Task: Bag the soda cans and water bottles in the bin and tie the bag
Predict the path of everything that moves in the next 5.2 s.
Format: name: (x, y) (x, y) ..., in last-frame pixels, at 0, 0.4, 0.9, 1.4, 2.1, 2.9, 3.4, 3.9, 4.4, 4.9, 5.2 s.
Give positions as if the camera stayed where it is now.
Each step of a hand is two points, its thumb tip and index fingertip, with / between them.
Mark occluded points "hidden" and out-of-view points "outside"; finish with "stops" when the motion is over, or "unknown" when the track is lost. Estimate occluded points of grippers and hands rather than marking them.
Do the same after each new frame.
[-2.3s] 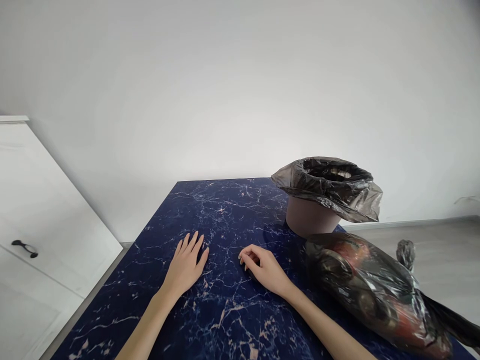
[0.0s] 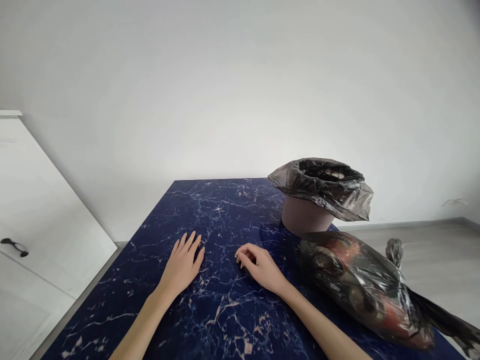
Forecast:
black plastic bag filled with cans and bottles: (360, 286) (360, 286) (360, 286) (360, 286) (360, 286) (360, 286) (360, 286) (304, 270) (243, 256) (246, 249) (240, 246)
right hand: (239, 253)/(236, 260) (239, 252)/(236, 259) (239, 252)/(236, 260) (239, 252)/(236, 259) (238, 253)/(237, 260) (265, 299)/(251, 289) (449, 295)/(439, 275) (351, 322)/(338, 296) (291, 276)/(282, 272) (277, 249)/(272, 250) (270, 272)/(264, 265)

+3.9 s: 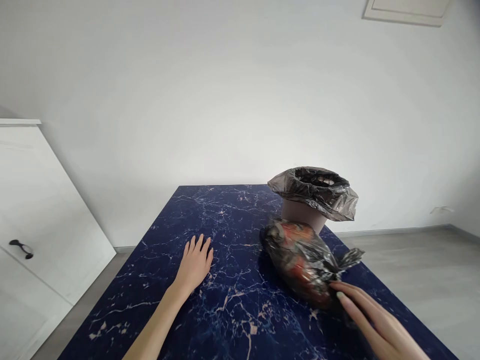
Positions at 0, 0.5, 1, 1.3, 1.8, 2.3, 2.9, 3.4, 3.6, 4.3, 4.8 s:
black plastic bag filled with cans and bottles: (301, 262) (250, 247) (251, 244) (246, 241) (247, 240) (248, 241) (252, 244) (255, 241) (255, 241) (253, 241) (259, 247)
left hand: (211, 251)/(211, 239) (211, 245)/(214, 237) (243, 270)/(247, 261) (245, 277)/(251, 264) (247, 268)/(247, 266) (250, 276)/(248, 267) (240, 262)/(244, 267) (218, 237)/(215, 242) (208, 232)/(207, 234) (247, 266)/(247, 264) (249, 279)/(244, 296)
right hand: (341, 304)/(331, 284) (291, 262)/(283, 260) (278, 245)/(274, 246) (273, 263)/(267, 258) (270, 261)/(268, 268) (272, 268)/(268, 263) (279, 259)/(284, 264) (300, 231)/(299, 238) (299, 232)/(298, 239) (288, 241)/(288, 245) (304, 227)/(300, 229)

